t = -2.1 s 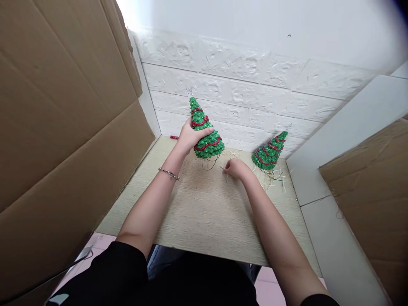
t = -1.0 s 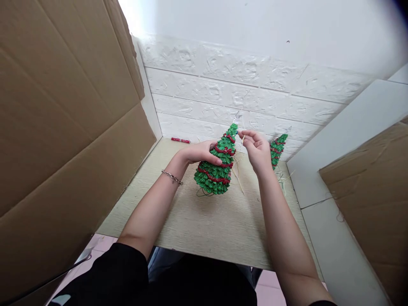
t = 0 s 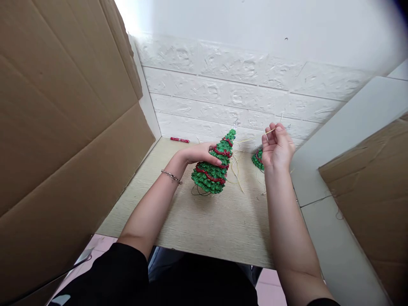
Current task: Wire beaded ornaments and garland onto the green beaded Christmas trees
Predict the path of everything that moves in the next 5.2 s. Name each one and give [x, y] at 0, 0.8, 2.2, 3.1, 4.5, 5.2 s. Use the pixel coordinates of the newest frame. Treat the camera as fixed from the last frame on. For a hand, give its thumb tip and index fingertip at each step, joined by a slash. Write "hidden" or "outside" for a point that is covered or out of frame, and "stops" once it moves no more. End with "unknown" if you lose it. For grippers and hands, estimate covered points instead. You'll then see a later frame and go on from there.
green beaded Christmas tree with red garland: [214, 167] [202, 143] [204, 143] [203, 143] [206, 142] [206, 143]
thin gold wire: [252, 141] [227, 156] [222, 169] [222, 169] [224, 173] [231, 165]
left hand: [224, 167]/[227, 158] [214, 141]/[206, 135] [216, 139]/[207, 135] stops
right hand: [277, 126]/[276, 125] [233, 141]/[230, 143] [215, 155]/[215, 157] [220, 155]/[211, 150] [221, 154]/[216, 158] [229, 154]/[223, 159]

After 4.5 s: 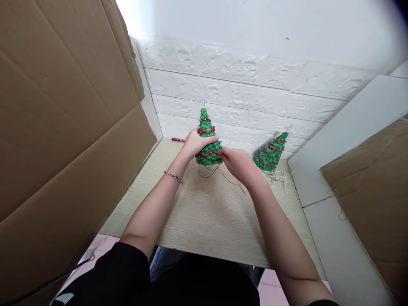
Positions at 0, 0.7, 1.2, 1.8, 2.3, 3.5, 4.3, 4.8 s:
green beaded Christmas tree with red garland: [207, 142] [208, 143] [202, 138] [207, 139] [210, 140] [211, 136] [216, 140] [211, 140]
thin gold wire: [226, 173] [232, 165] [232, 162] [232, 169] stops
left hand: [219, 139]/[209, 133] [220, 140]/[210, 135] [213, 131]/[205, 128] [217, 135]/[206, 127] [220, 137]/[210, 129] [220, 134]/[205, 117] [219, 135]/[216, 121] [221, 139]/[212, 125]
right hand: [223, 154]/[218, 159] [230, 154]/[225, 159] [231, 149]/[228, 147] [228, 149]/[222, 142] [220, 151]/[229, 148] [233, 150]/[230, 156] [227, 159]/[228, 165] [223, 160]/[229, 164]

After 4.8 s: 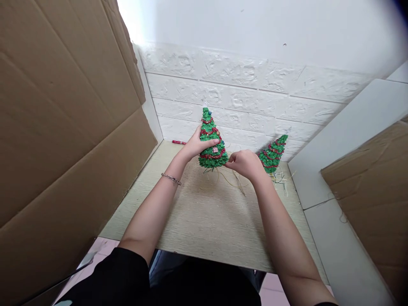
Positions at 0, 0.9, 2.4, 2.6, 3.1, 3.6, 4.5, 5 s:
green beaded Christmas tree with red garland: [211, 143] [192, 125] [192, 122] [194, 122] [208, 139] [218, 157] [218, 157] [219, 153]
thin gold wire: [233, 173] [232, 165] [224, 151] [227, 152] [236, 150] [242, 174] [245, 140] [248, 159]
left hand: [221, 142]/[212, 128] [191, 111]/[187, 110] [173, 101]/[188, 110] [176, 102]/[188, 111] [203, 116]/[209, 125] [223, 139]/[229, 147] [222, 143]/[226, 146] [228, 144]/[227, 141]
right hand: [223, 162]/[229, 167] [233, 171]/[237, 171] [218, 161]/[218, 166] [228, 152]/[227, 157] [246, 141]/[245, 134] [233, 148]/[225, 134] [265, 129]/[265, 124] [288, 129]/[312, 110]

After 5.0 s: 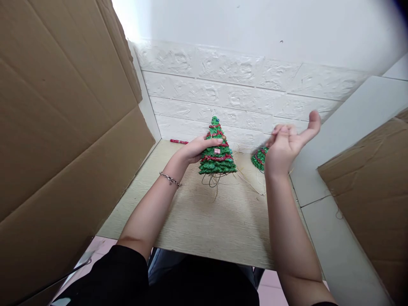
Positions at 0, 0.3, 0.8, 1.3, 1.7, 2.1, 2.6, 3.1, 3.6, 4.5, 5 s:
green beaded Christmas tree with red garland: [217, 151] [212, 146] [212, 146] [211, 145] [211, 146] [212, 144] [210, 143] stops
thin gold wire: [245, 157] [233, 167] [231, 167] [231, 168] [232, 169] [228, 166] [226, 161] [233, 168] [234, 164] stops
left hand: [225, 142]/[224, 139] [224, 138]/[219, 134] [224, 139]/[217, 134] [224, 138]/[217, 134] [224, 139]/[216, 133] [224, 140]/[214, 131] [222, 138]/[212, 130] [216, 127]/[208, 125] stops
right hand: [285, 127]/[309, 108] [234, 149]/[222, 138] [230, 158]/[226, 163] [229, 155]/[225, 160] [231, 156]/[229, 163] [228, 156]/[225, 163] [229, 152]/[217, 151] [232, 162]/[232, 166] [238, 154]/[233, 162] [241, 163]/[237, 169] [249, 163]/[245, 173]

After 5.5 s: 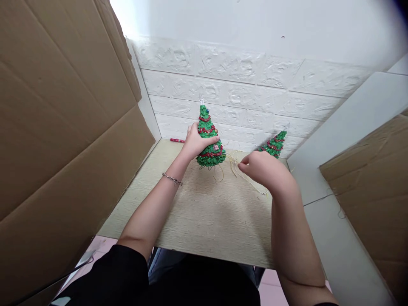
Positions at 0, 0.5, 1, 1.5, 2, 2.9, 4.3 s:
thin gold wire: [235, 166] [233, 165] [234, 164] [235, 163] [224, 164] [215, 154] [226, 145]
left hand: [217, 141]/[205, 126] [220, 134]/[210, 128] [221, 133]/[214, 131] [218, 132]/[215, 133] stops
right hand: [245, 165]/[242, 173] [242, 165]/[240, 176] [231, 157]/[227, 151] [236, 150]/[226, 150] [223, 161]/[211, 148] [213, 156]/[206, 146] [217, 152]/[213, 148]

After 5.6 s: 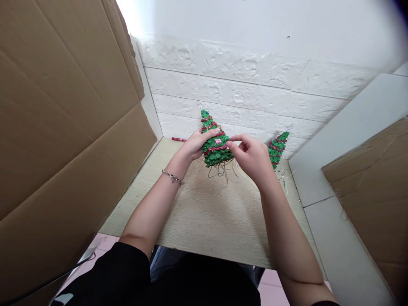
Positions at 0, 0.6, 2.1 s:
thin gold wire: [232, 164] [232, 167] [222, 168]
left hand: [223, 130]/[219, 131] [224, 130]/[221, 131] [212, 120]/[211, 125]
right hand: [225, 139]/[228, 143] [222, 145]/[230, 131] [221, 171]/[217, 164]

